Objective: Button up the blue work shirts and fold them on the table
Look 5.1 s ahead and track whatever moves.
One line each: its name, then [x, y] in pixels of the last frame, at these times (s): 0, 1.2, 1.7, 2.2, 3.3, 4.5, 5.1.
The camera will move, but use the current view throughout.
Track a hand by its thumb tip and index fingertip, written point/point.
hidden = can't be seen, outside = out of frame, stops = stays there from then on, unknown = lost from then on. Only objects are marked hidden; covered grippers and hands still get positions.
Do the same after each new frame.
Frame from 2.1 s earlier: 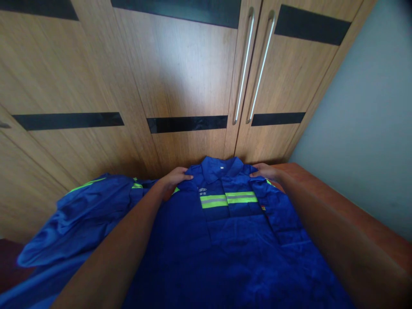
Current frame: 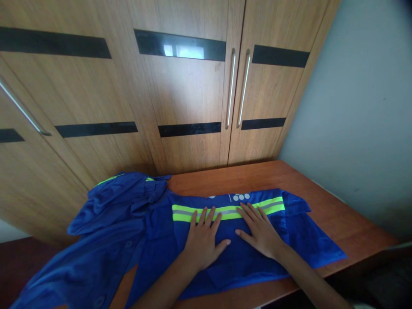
bright blue work shirt with reflective stripes: [232, 245] [239, 244] [251, 246] [259, 244] [214, 234] [228, 233] [224, 235]
left hand: [228, 241]/[223, 215] [244, 243]/[240, 216] [245, 244]/[242, 217] [272, 241]/[267, 212] [196, 204]/[199, 200] [219, 226]/[221, 205] [220, 231]/[220, 208]
right hand: [239, 231]/[236, 210] [294, 195]/[285, 203] [281, 198]/[275, 197] [274, 179]/[270, 168] [241, 233]/[236, 214] [238, 221]/[239, 202] [240, 221]/[239, 203]

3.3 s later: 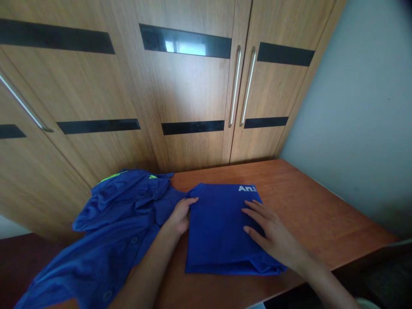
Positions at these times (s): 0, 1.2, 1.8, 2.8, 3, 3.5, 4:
bright blue work shirt with reflective stripes: [227, 230] [236, 231] [235, 233] [255, 193] [259, 188] [263, 185] [278, 185]
left hand: [201, 201]/[203, 198] [224, 224]/[225, 203] [225, 228]/[224, 206] [216, 225]/[220, 213] unknown
right hand: [247, 230]/[241, 211] [242, 218]/[242, 200] [244, 219]/[243, 201] [260, 199]/[261, 188] [265, 194]/[266, 183] [270, 190]/[271, 181] [272, 189]/[270, 181]

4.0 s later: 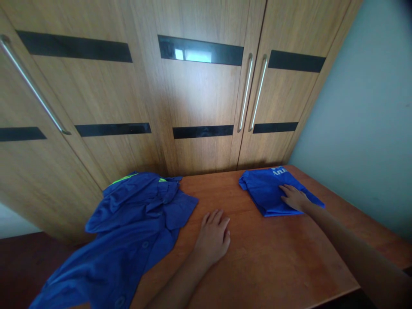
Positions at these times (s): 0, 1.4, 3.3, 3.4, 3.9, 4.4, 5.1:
darker blue work shirt with reflective stripes: [129, 233] [125, 241] [197, 230] [199, 232] [202, 228] [209, 231] [206, 231]
left hand: [228, 232]/[231, 220] [146, 220]/[146, 210] unknown
right hand: [282, 196]/[280, 187] [216, 209]/[217, 196] [258, 193]/[256, 198] [259, 192]/[257, 193] [226, 209]/[220, 206] [295, 196]/[293, 195] [249, 187]/[248, 183]

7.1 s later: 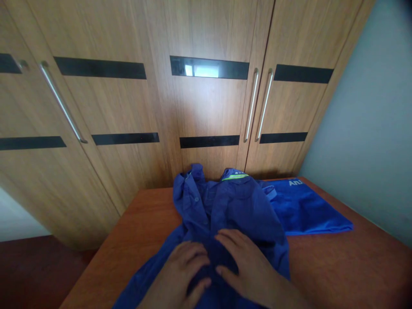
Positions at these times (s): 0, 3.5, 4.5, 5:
darker blue work shirt with reflective stripes: [219, 236] [214, 249] [215, 249] [214, 245]
right hand: [224, 266]/[216, 236] [230, 284]/[221, 283] stops

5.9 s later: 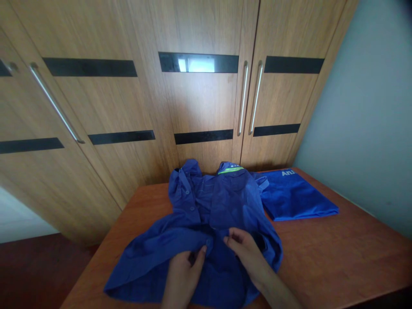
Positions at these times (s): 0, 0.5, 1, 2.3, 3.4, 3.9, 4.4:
darker blue work shirt with reflective stripes: [209, 230] [208, 230] [207, 230] [208, 231] [208, 232] [210, 234] [213, 246]
left hand: [204, 246]/[205, 249] [212, 244]/[213, 251] [211, 244]/[213, 246] [209, 250]/[214, 252] unknown
right hand: [224, 239]/[228, 246] [217, 239]/[219, 248] [220, 237]/[221, 247] [216, 248]/[217, 250] [218, 244]/[220, 253] [222, 249]/[223, 256] [257, 258]/[255, 263]

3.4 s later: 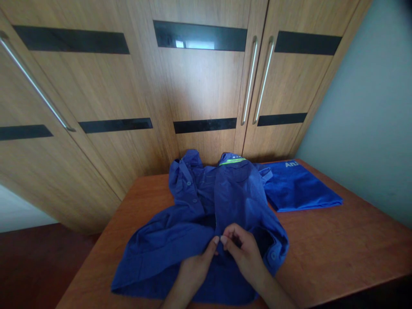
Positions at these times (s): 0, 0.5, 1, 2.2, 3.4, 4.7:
darker blue work shirt with reflective stripes: [211, 223] [213, 225] [216, 237] stops
right hand: [222, 236]/[224, 244] [226, 240]/[228, 247] [261, 248]/[259, 253] [225, 220]/[225, 223] [222, 228]/[222, 233] [222, 225]/[220, 226]

